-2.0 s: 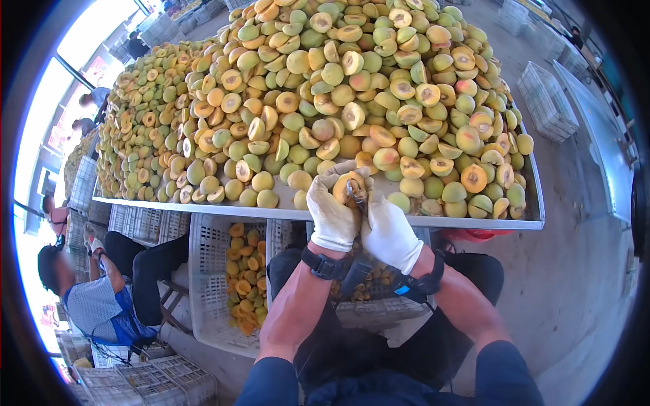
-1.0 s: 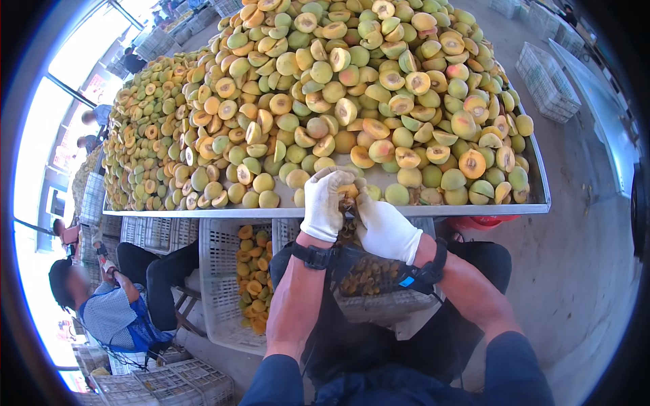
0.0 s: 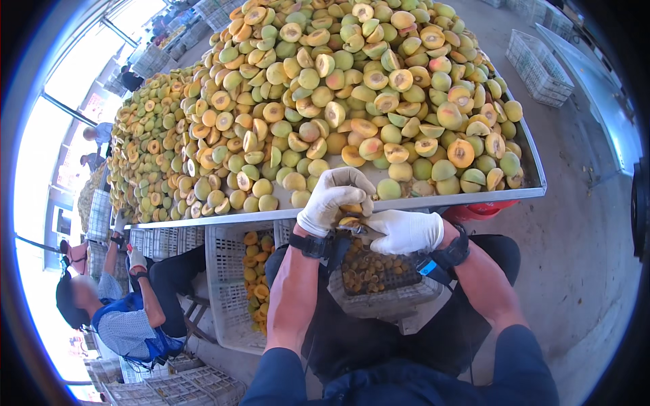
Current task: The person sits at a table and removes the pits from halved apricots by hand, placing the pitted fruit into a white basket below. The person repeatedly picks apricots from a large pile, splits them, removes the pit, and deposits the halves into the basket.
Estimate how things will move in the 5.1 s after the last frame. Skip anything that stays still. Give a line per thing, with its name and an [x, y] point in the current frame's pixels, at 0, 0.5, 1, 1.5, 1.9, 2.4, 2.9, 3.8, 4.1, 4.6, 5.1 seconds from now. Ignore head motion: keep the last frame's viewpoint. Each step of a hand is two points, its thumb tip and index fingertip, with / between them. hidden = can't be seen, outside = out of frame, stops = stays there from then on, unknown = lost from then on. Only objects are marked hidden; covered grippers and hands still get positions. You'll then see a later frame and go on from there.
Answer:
metal pitting knife: [361, 230] [374, 232] [362, 238] [368, 235] [374, 232] [381, 228] [362, 182] [350, 179] [348, 190] [351, 208] [353, 209]
apricot half: [350, 211] [297, 212] hidden hidden hidden hidden hidden hidden hidden hidden hidden
apricot half: hidden hidden hidden hidden hidden [323, 190] [332, 171] [333, 173] [336, 184] [342, 189] [344, 194]
left hand: [359, 194]/[368, 192] [290, 195]/[308, 185] [288, 214]/[284, 210] [355, 199]/[339, 185] [352, 197]/[335, 183] [338, 167]/[341, 174] [314, 157]/[343, 150] [316, 172]/[334, 148] [337, 179]/[348, 165] [336, 166]/[340, 169] [349, 173]/[355, 174]
right hand: [374, 247]/[363, 233] [407, 244]/[379, 226] [382, 252]/[369, 243] [378, 247]/[377, 242] [382, 235]/[384, 234] [399, 239]/[387, 230] [374, 202]/[370, 172] [356, 195]/[355, 179] [360, 205]/[358, 191] [353, 216]/[352, 197] [357, 235]/[345, 214]

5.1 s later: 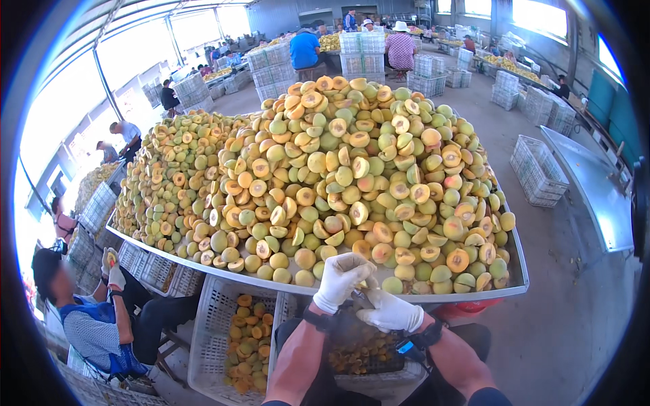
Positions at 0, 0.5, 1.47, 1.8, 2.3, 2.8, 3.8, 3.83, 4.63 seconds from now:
metal pitting knife: [363, 296] [367, 321] [379, 317] [377, 301] [383, 261] [371, 266] [357, 273] [357, 273] [361, 295]
apricot half: [361, 283] [337, 295] hidden hidden hidden hidden hidden hidden hidden
apricot half: [368, 248] [368, 248] [363, 247] [368, 259] [381, 277] [349, 263] [348, 266] [348, 266] [353, 284]
left hand: [369, 267]/[372, 268] [342, 284]/[353, 274] [361, 253]/[349, 244] [361, 259]/[357, 257] [364, 267]/[363, 259] [354, 265]/[351, 250] [344, 256]/[358, 250] [345, 257]/[358, 251] [357, 267]/[362, 262]
right hand: [362, 318]/[354, 299] [394, 335]/[367, 315] [394, 328]/[384, 316] [392, 320]/[381, 309] [377, 274]/[377, 270] [366, 277]/[375, 275] [362, 288]/[364, 276] [362, 289]/[364, 277] [369, 306]/[367, 294]

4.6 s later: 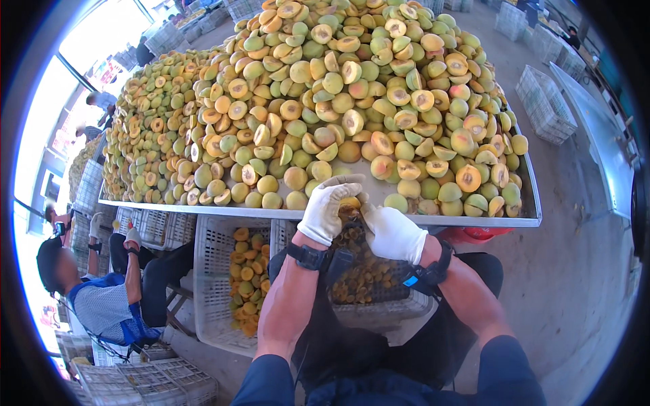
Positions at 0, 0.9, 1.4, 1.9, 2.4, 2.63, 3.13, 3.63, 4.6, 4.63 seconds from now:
metal pitting knife: [360, 217] [351, 243] [371, 245] [372, 243] [375, 230] [371, 232] [359, 206] [360, 188] [353, 191] [353, 191]
apricot half: [348, 204] [334, 224] hidden hidden hidden hidden hidden hidden hidden hidden
apricot half: hidden hidden hidden hidden hidden hidden [308, 170] [345, 177] stops
left hand: [353, 184]/[358, 178] [336, 212]/[351, 202] [243, 239]/[235, 238] [301, 185]/[294, 167] [295, 193]/[298, 184] [303, 198]/[297, 191] [285, 153]/[326, 165] [327, 163]/[357, 167] [332, 167]/[350, 161] [329, 168]/[350, 161]
right hand: [369, 229]/[366, 215] [387, 263]/[357, 242] [387, 255]/[380, 248] [385, 254]/[378, 246] [397, 241]/[381, 228] [392, 241]/[376, 228] [373, 219]/[365, 191] [371, 203]/[374, 188] [358, 204]/[360, 190] [358, 203]/[359, 190]

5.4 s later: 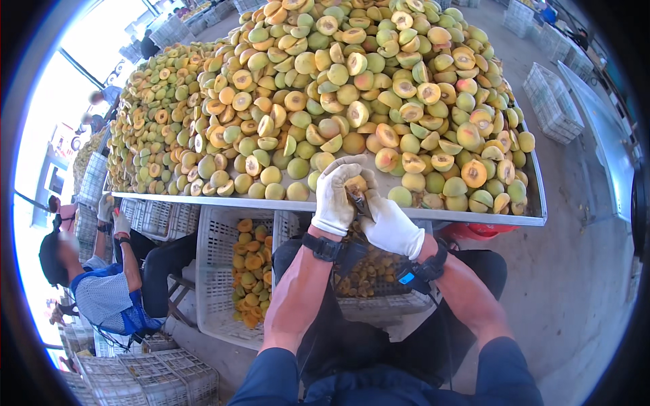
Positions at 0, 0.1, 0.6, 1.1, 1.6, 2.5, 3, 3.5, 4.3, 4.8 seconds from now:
metal pitting knife: [360, 204] [360, 204] [375, 189] [372, 202] [385, 247] [387, 236] [393, 236] hidden hidden hidden
apricot half: [355, 185] [356, 184] [368, 171] [370, 181] [309, 200] hidden hidden hidden hidden hidden
apricot half: hidden hidden hidden hidden hidden hidden hidden [319, 169] [354, 152] [369, 154]
left hand: [355, 167]/[361, 159] [356, 168]/[364, 161] [350, 155]/[374, 150] [356, 159]/[380, 163] [314, 188]/[317, 180] [332, 166]/[332, 157] [341, 162]/[334, 156] [300, 147]/[329, 163] [344, 139]/[359, 157] [361, 141]/[373, 164]
right hand: [364, 217]/[363, 200] [363, 216]/[361, 202] [374, 217]/[369, 210] [379, 232]/[373, 228] [402, 259]/[385, 237] [401, 246]/[395, 236] [401, 243]/[391, 232] [395, 235]/[381, 215] [377, 174]/[376, 153] [372, 164]/[368, 150]

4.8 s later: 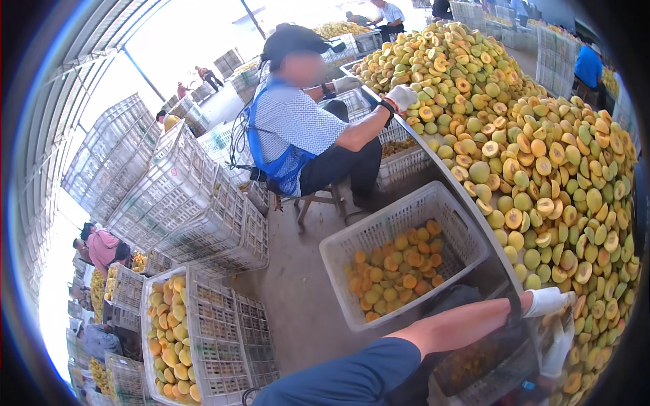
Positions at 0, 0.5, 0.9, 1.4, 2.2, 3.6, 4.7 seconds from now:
metal pitting knife: hidden hidden hidden [566, 320] [556, 328] [551, 316] [555, 317]
apricot half: [567, 306] [578, 316] [572, 305] [563, 291] [562, 304] [555, 298] [559, 305]
left hand: [576, 296]/[558, 311] [582, 312]/[576, 317] [577, 309]/[577, 313] [573, 268]/[573, 285] [570, 274]/[570, 295] [567, 272]/[566, 300] [568, 279]/[570, 302]
right hand: [562, 314]/[567, 301] [575, 325]/[571, 327] [571, 325]/[568, 324] [565, 324]/[564, 323] [544, 342]/[549, 335] [545, 327]/[552, 326] [546, 330]/[555, 322]

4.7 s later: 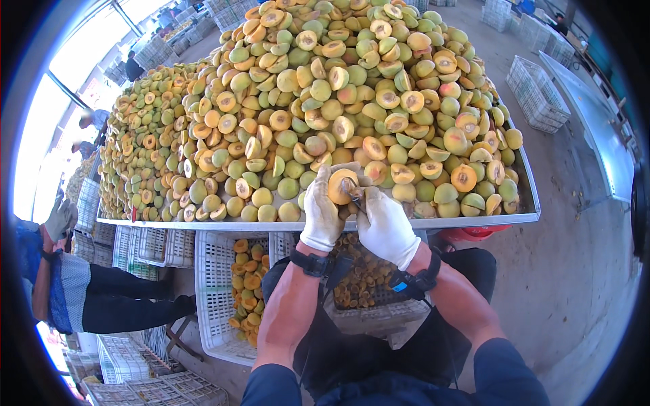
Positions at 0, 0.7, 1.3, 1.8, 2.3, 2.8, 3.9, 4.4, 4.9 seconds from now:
metal pitting knife: [354, 194] [354, 196] [357, 197] [358, 208] [346, 214] [347, 220] [386, 242] hidden hidden
apricot half: [342, 186] [344, 190] [347, 191] [345, 196] [339, 197] [344, 204] [233, 267] hidden hidden
apricot half: [342, 156] [342, 156] [342, 156] [342, 156] [342, 156] [342, 156] [342, 156] [342, 156] [341, 172]
left hand: [318, 166]/[352, 167] [319, 169]/[350, 171] [322, 171]/[350, 171] [326, 169]/[355, 178] [336, 181]/[347, 170] [340, 191]/[353, 182] [242, 266]/[232, 267] [369, 181]/[371, 168] [358, 183]/[342, 153]
right hand: [361, 210]/[361, 195] [361, 216]/[361, 206] [363, 216]/[361, 201] [364, 221]/[363, 204] [347, 226]/[348, 210] [353, 235]/[352, 223] [403, 252]/[393, 244] [395, 250]/[387, 243] [391, 252]/[385, 246]

